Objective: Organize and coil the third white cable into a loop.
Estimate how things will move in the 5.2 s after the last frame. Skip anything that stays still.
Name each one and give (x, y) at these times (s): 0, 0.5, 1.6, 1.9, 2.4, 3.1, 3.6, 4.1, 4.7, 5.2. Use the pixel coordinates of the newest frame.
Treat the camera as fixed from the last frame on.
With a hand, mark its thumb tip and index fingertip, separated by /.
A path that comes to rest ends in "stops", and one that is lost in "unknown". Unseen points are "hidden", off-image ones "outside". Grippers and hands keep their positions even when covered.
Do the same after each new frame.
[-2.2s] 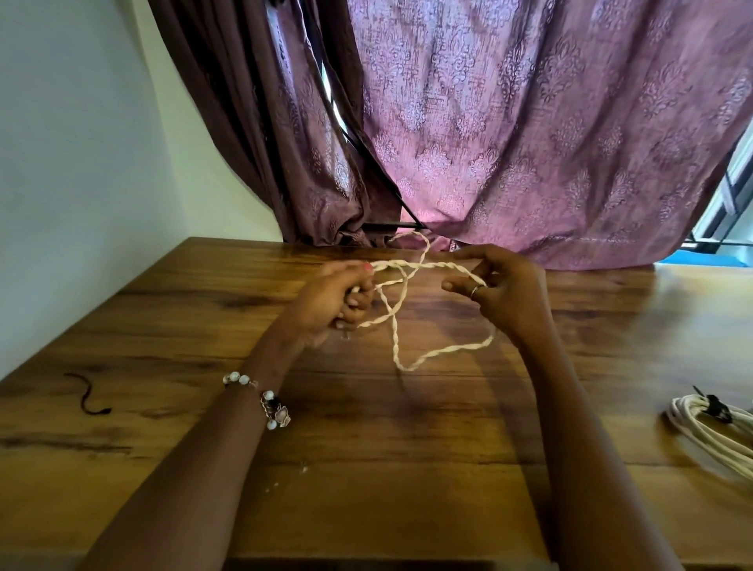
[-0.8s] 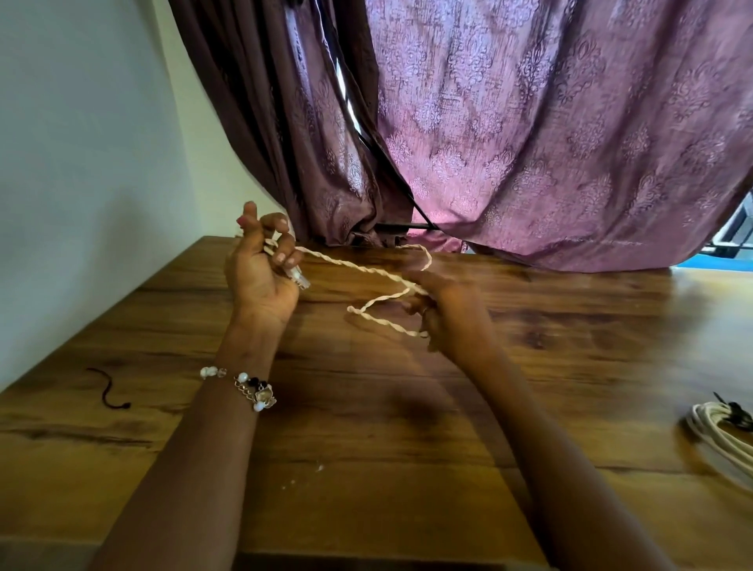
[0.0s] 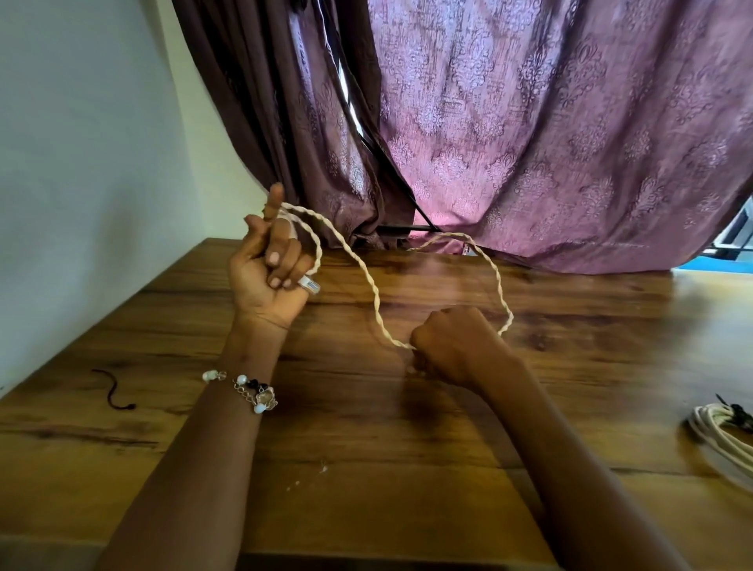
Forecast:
white twisted cable: (371, 283) (341, 287) (407, 215) (400, 223) (370, 263) (381, 260) (337, 330) (420, 291) (367, 253) (330, 285)
left hand: (267, 211)/(298, 190) (349, 246)/(358, 233) (338, 229)/(357, 261) (323, 225)/(343, 240) (303, 219)/(326, 229) (262, 232)/(292, 217) (329, 235)/(347, 237) (409, 277)/(425, 313) (314, 221)/(334, 231) (298, 219)/(317, 237)
right hand: (408, 354)/(415, 336) (353, 329)/(358, 318) (418, 314)/(403, 312) (477, 299)/(470, 247) (427, 321)/(416, 298) (508, 295)/(499, 290) (374, 364)/(396, 371) (467, 261)/(473, 260) (432, 304)/(428, 297) (393, 340)/(387, 323)

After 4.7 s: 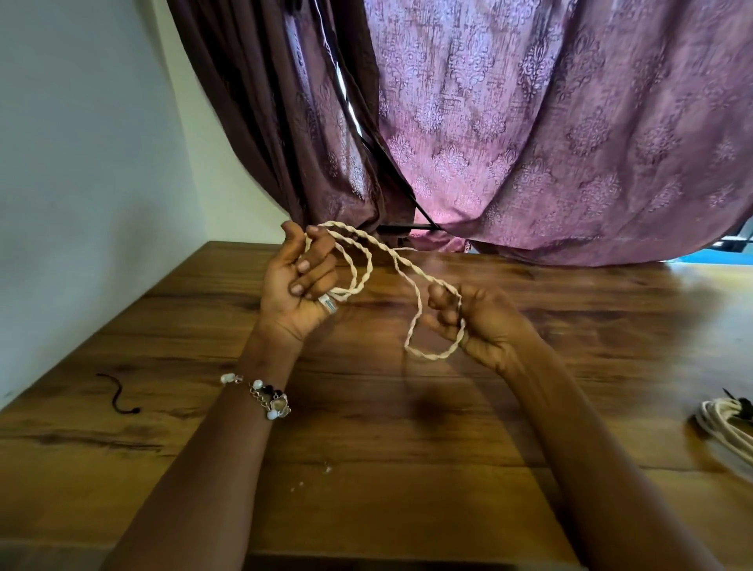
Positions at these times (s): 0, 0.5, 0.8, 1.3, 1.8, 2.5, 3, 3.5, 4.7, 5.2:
white twisted cable: (367, 253) (331, 286) (371, 285) (348, 311) (402, 330) (323, 264) (383, 320) (416, 308) (363, 301) (408, 336)
left hand: (313, 222)/(334, 232) (297, 220)/(317, 238) (391, 290)/(388, 307) (368, 273)/(380, 278) (417, 294)/(435, 327) (285, 219)/(288, 243) (402, 286)/(404, 312) (397, 264)/(413, 285) (358, 248)/(388, 266) (412, 279)/(432, 334)
right hand: (433, 303)/(429, 296) (395, 340)/(389, 323) (398, 314)/(390, 309) (416, 324)/(418, 307) (453, 259)/(450, 250) (407, 332)/(394, 309) (415, 299)/(411, 286) (477, 257)/(466, 267) (384, 321)/(384, 311) (398, 307)/(420, 302)

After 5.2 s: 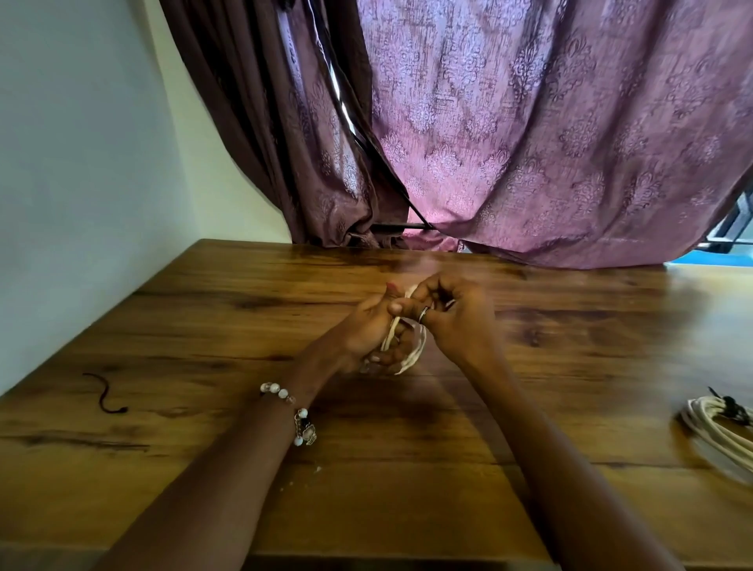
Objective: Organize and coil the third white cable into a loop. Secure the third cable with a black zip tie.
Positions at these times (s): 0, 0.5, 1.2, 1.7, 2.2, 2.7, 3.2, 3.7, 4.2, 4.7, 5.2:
white twisted cable: (400, 334) (395, 343) (402, 329) (398, 323) (411, 336) (413, 333) (391, 344) (335, 359) (308, 370) (328, 358) (405, 327)
black zip tie: (105, 393) (105, 393) (105, 393) (105, 393) (105, 393) (105, 393) (105, 393) (154, 364) (201, 337) (245, 311) (361, 276)
left hand: (404, 278)/(423, 333) (388, 259)/(398, 315) (387, 264)/(390, 286) (384, 275)/(385, 284) (417, 278)/(414, 285) (404, 272)/(403, 283) (384, 277)/(384, 297) (125, 361)/(162, 349) (102, 397)/(90, 378) (236, 322)/(238, 321) (358, 292)/(356, 278)
right hand: (390, 306)/(412, 301) (403, 304)/(389, 296) (414, 307)/(400, 297) (398, 326)/(408, 269) (433, 304)/(408, 281) (415, 279)/(406, 264) (398, 290)/(386, 280) (345, 309)/(336, 316) (314, 320)/(305, 319) (337, 310)/(327, 306) (404, 287)/(394, 284)

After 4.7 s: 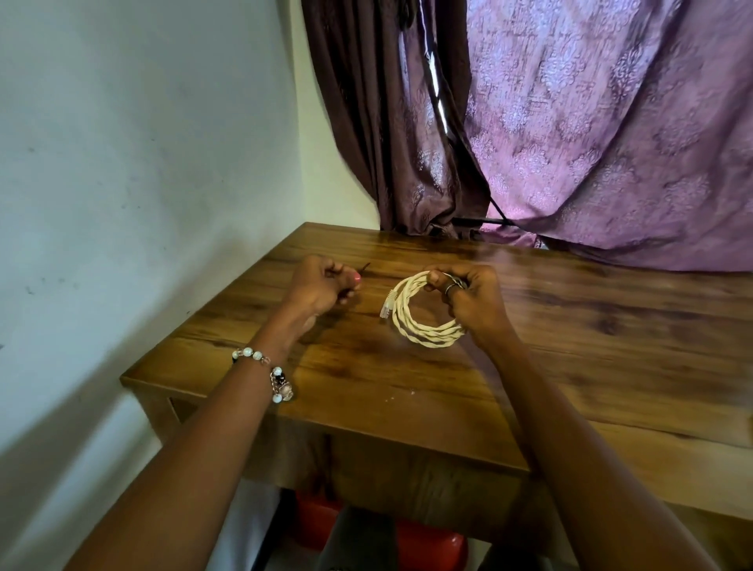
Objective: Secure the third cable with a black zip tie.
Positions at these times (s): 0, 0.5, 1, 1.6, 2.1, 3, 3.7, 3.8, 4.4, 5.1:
white twisted cable: (424, 313) (488, 299) (486, 308) (478, 306) (469, 300) (478, 304) (480, 305) stops
black zip tie: (362, 270) (452, 253) (452, 259) (461, 263) (462, 269) (465, 258) (468, 259) (472, 261) (478, 268) (478, 269)
left hand: (355, 278)/(356, 278) (448, 267)/(447, 256) (452, 272)/(448, 267) (470, 283)/(465, 280) (460, 278)/(478, 276) (469, 269)/(473, 270) (469, 261)/(470, 255) (473, 266)/(473, 258) (476, 276)/(474, 263) (476, 272)/(478, 261)
right hand: (435, 275)/(426, 271) (490, 266)/(481, 262) (486, 275)/(477, 272) (479, 271)/(470, 268) (476, 269)/(469, 260) (478, 282)/(475, 265) (482, 275)/(478, 269) (482, 274)/(481, 268) (482, 275)/(478, 267) (484, 271)/(479, 262)

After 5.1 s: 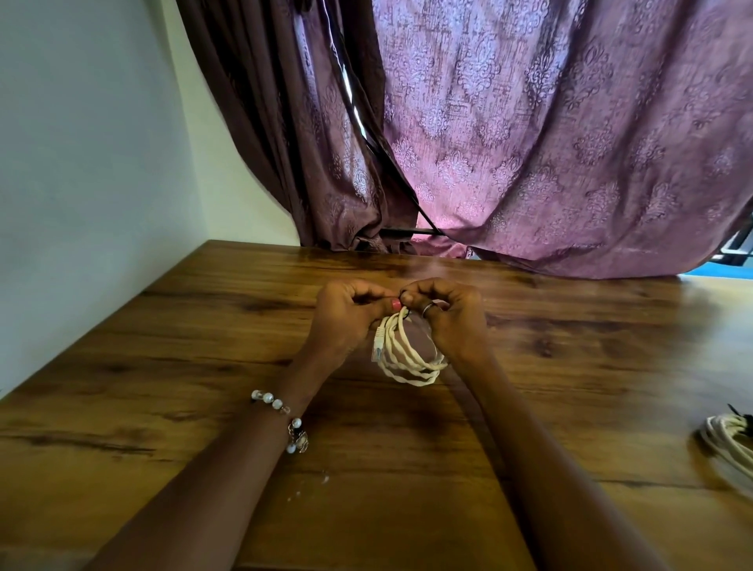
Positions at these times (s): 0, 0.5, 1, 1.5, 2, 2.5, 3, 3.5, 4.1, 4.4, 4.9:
white twisted cable: (408, 348) (401, 347) (400, 346) (399, 342) (398, 339) (396, 339) (397, 341) (395, 344) (396, 342) (395, 343) (393, 347)
black zip tie: (401, 301) (399, 296) (397, 296) (399, 290) (396, 285) (396, 288) (396, 292) (394, 295) (398, 291) (395, 292) (392, 309)
left hand: (400, 305)/(400, 292) (396, 301)/(396, 290) (394, 297)/(381, 277) (392, 292)/(378, 276) (390, 290)/(371, 272) (390, 292)/(386, 281) (390, 295)/(378, 286) (392, 294)/(379, 284) (395, 294)/(394, 282) (391, 296)/(391, 284) (390, 296)/(376, 288)
right hand: (410, 300)/(403, 291) (405, 298)/(400, 289) (404, 296)/(399, 291) (402, 294)/(399, 289) (404, 292)/(400, 285) (402, 292)/(399, 284) (402, 294)/(399, 286) (397, 298)/(395, 286) (402, 291)/(400, 287) (400, 295)/(397, 287) (394, 299)/(391, 290)

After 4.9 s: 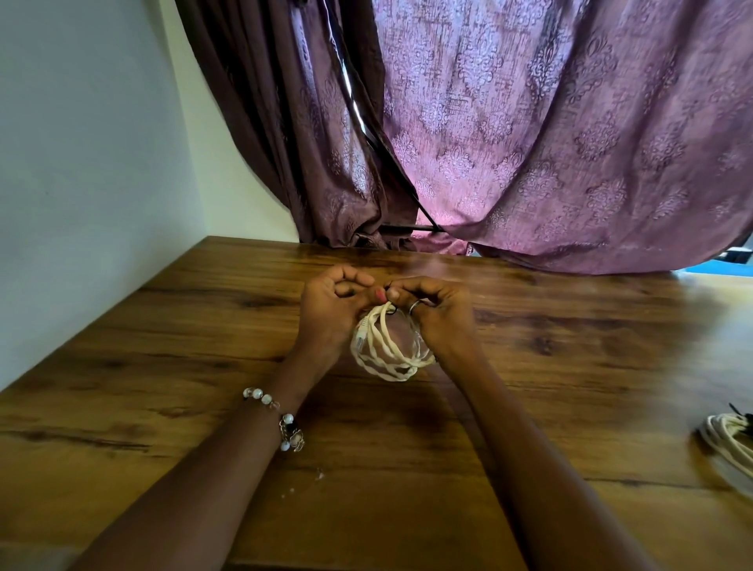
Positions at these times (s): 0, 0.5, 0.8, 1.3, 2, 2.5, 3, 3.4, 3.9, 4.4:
white twisted cable: (389, 344) (398, 346) (401, 348) (398, 344) (399, 335) (408, 341) (418, 353) (415, 347) (412, 341) (407, 340)
black zip tie: (389, 306) (399, 287) (404, 299) (398, 299) (408, 287) (411, 288) (422, 289) (421, 289) (412, 292) (405, 287)
left hand: (387, 293)/(373, 284) (407, 308)/(398, 281) (407, 313)/(402, 297) (397, 298)/(404, 286) (404, 285)/(405, 283) (409, 291)/(405, 296) (422, 295)/(410, 304) (420, 293)/(408, 304) (405, 294)/(410, 296) (395, 290)/(402, 298)
right hand: (391, 296)/(389, 287) (406, 290)/(403, 276) (410, 288)/(404, 284) (406, 293)/(400, 290) (414, 286)/(409, 284) (421, 282)/(413, 276) (433, 282)/(423, 280) (430, 279)/(424, 280) (420, 282)/(414, 281) (406, 295)/(407, 281)

